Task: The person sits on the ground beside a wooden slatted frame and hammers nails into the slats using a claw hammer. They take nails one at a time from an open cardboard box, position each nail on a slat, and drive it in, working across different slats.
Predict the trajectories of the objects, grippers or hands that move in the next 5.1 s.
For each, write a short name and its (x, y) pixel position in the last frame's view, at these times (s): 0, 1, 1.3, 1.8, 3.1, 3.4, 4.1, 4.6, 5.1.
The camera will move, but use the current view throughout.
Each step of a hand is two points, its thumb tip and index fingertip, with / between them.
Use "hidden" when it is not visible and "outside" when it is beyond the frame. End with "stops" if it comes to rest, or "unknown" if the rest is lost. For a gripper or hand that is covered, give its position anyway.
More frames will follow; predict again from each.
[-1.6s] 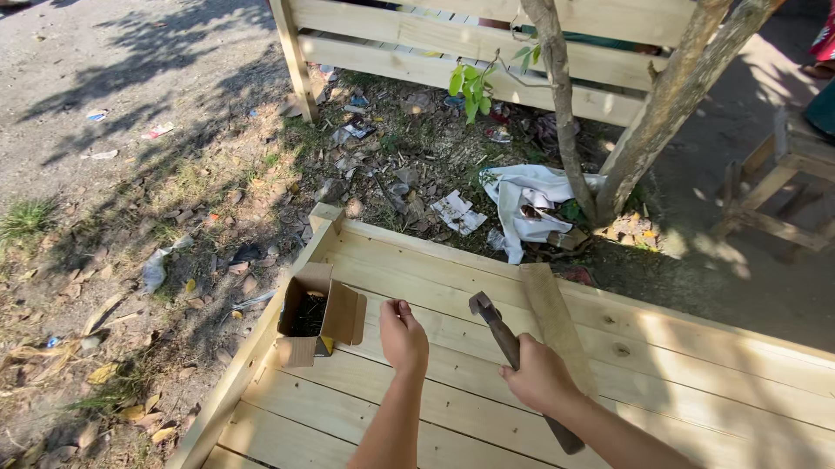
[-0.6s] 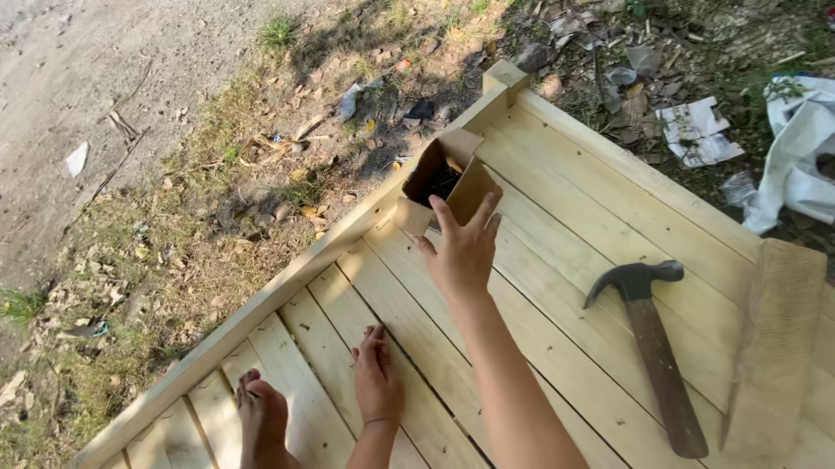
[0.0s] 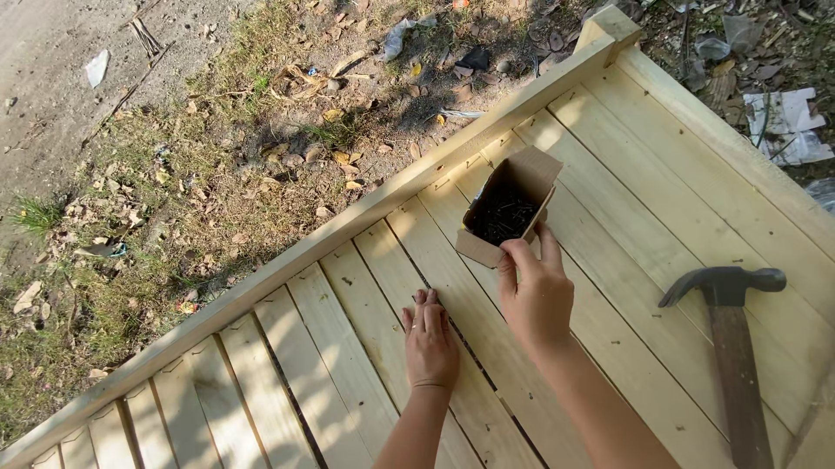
claw hammer with wooden handle: (732, 352) (731, 364) outside outside outside outside outside outside outside
left hand: (442, 314)/(441, 316) (435, 405)/(437, 396) (451, 418)/(451, 396) (420, 408)/(423, 401) (445, 431)/(443, 430) (448, 423)/(447, 422) (454, 425)/(452, 423) (442, 424)/(442, 406) (422, 438)/(439, 404)
right hand: (503, 250)/(504, 241) (717, 371)/(706, 375) (638, 461)/(642, 446) outside outside outside outside outside outside

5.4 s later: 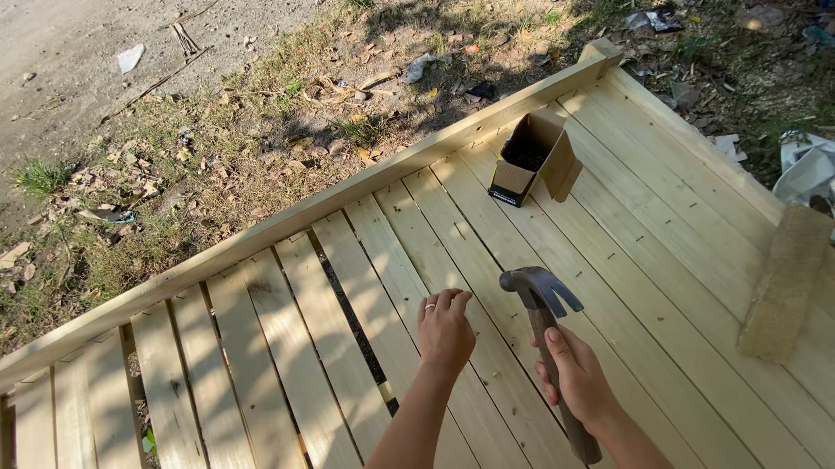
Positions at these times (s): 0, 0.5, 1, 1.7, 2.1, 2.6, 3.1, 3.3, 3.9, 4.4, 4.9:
claw hammer with wooden handle: (551, 341) (563, 304) (561, 291) (529, 332) (526, 329) (540, 349) (512, 354) (520, 354) (532, 367) stops
open cardboard box of nails: (532, 159) (538, 158) (457, 272) (443, 274) (440, 281) (436, 262) stops
left hand: (457, 317)/(469, 294) (505, 192)/(516, 178) (417, 247)/(428, 248) (433, 250)/(435, 250) (436, 260)/(438, 253) (424, 321)/(427, 312) (459, 296)/(465, 286) (460, 285)/(467, 275) (404, 355)/(402, 342) (433, 345)/(432, 343) (441, 348)/(442, 348)
right hand: (549, 327)/(533, 350) (537, 320)/(544, 322) (539, 319)/(541, 316) (505, 345)/(509, 340) (501, 342)/(507, 338) (521, 373)/(520, 362) (500, 376)/(500, 365) (506, 374)/(506, 365) (517, 384)/(517, 375) stops

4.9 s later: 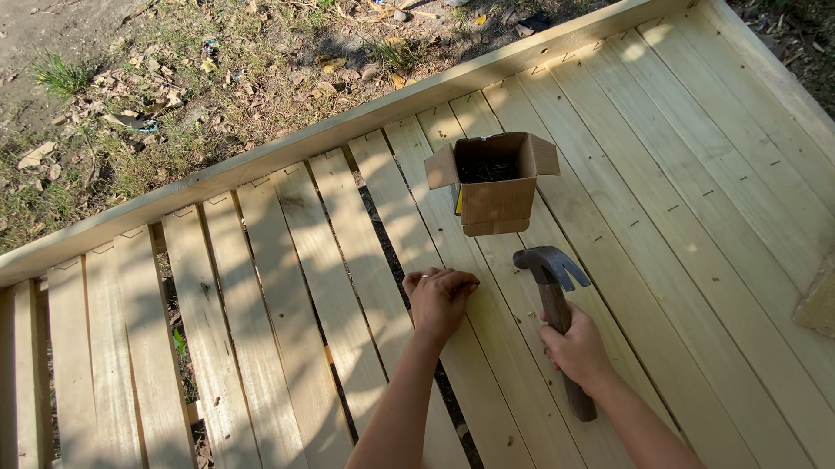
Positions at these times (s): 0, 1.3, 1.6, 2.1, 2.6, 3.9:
claw hammer with wooden handle: (557, 315) (561, 320) (555, 327) (527, 343) (529, 337) (578, 239)
left hand: (472, 284)/(473, 284) (472, 288)/(472, 288) (472, 289)/(473, 289) (471, 289)/(472, 287) (435, 300)/(451, 273) (488, 169)/(489, 171)
right hand: (542, 329)/(544, 321) (541, 324)/(544, 326) (549, 323)/(536, 336) (521, 331)/(514, 355) (523, 325)/(516, 347) (587, 223)/(558, 248)

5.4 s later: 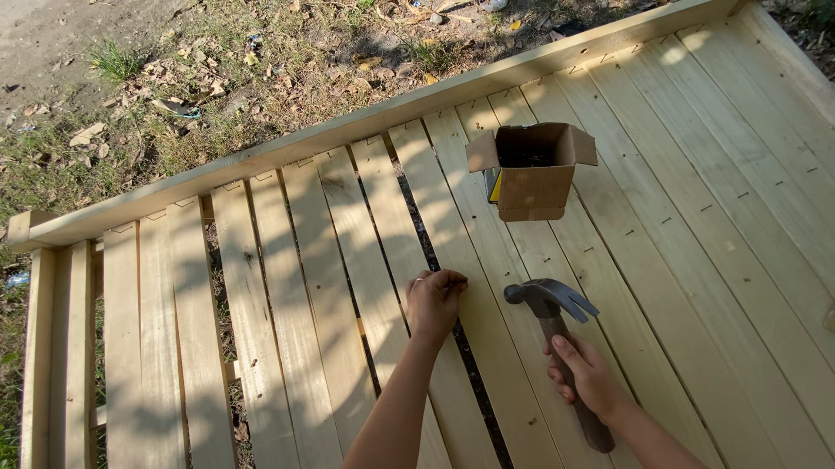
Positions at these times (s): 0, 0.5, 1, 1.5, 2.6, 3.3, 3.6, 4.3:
claw hammer with wooden handle: (561, 347) (563, 349) (563, 349) (550, 339) (520, 332) (591, 242) (605, 224) (620, 227)
left hand: (462, 283)/(462, 281) (467, 289)/(456, 271) (465, 288)/(454, 273) (469, 291)/(458, 276) (429, 282)/(427, 265) (511, 157)/(518, 146) (519, 155)/(521, 153) (537, 183)/(533, 178)
right hand: (557, 336)/(548, 355) (556, 341)/(549, 358) (558, 341)/(550, 358) (541, 333)/(538, 353) (511, 322)/(513, 345) (599, 227)/(574, 256) (616, 205)/(584, 237) (589, 232)/(595, 234)

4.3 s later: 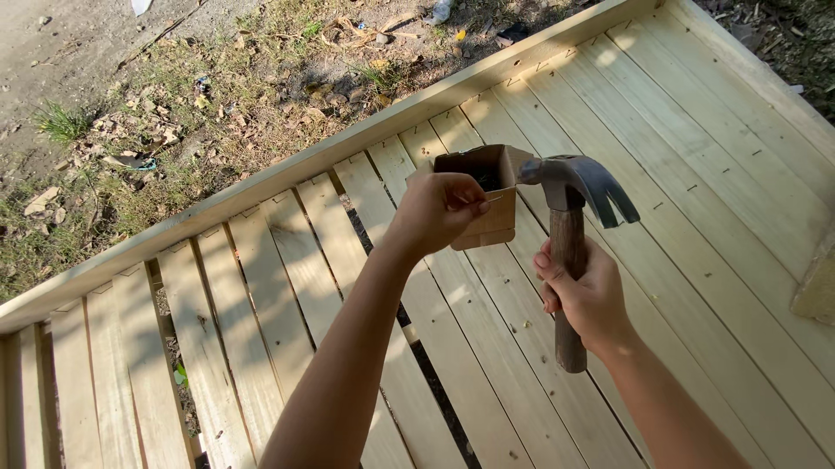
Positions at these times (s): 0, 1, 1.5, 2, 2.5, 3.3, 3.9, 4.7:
claw hammer with wooden handle: (568, 245) (503, 339) (508, 356) (506, 360) (496, 356) (479, 364) (453, 379) (451, 378)
left hand: (483, 208)/(479, 202) (473, 379)/(473, 356) (391, 338)/(389, 336) (394, 337)/(392, 336) (396, 337)/(395, 337) (395, 339)/(392, 337) (387, 345)/(385, 330) (362, 343)/(362, 318)
right hand: (537, 255)/(546, 254) (484, 368)/(492, 345) (487, 375)/(495, 369) (486, 378)/(495, 371) (477, 377)/(486, 371) (460, 384)/(475, 379) (444, 383)/(447, 395) (435, 368)/(453, 389)

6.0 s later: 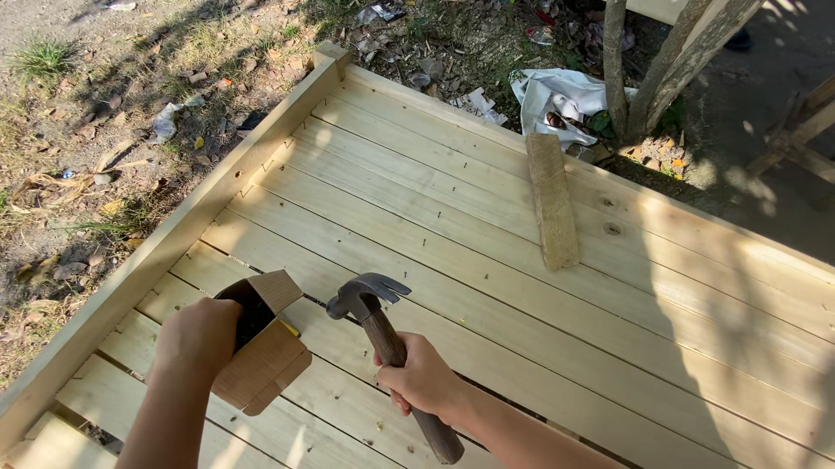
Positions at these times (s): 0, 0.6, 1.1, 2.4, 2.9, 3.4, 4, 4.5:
claw hammer with wooden handle: (389, 349) (376, 368) (362, 380) outside outside outside outside outside
left hand: (220, 330)/(232, 327) (222, 331)/(235, 319) (267, 397)/(276, 387) outside outside outside outside outside
right hand: (380, 378)/(383, 367) (371, 406)/(372, 389) (334, 408)/(347, 389) outside outside outside outside outside

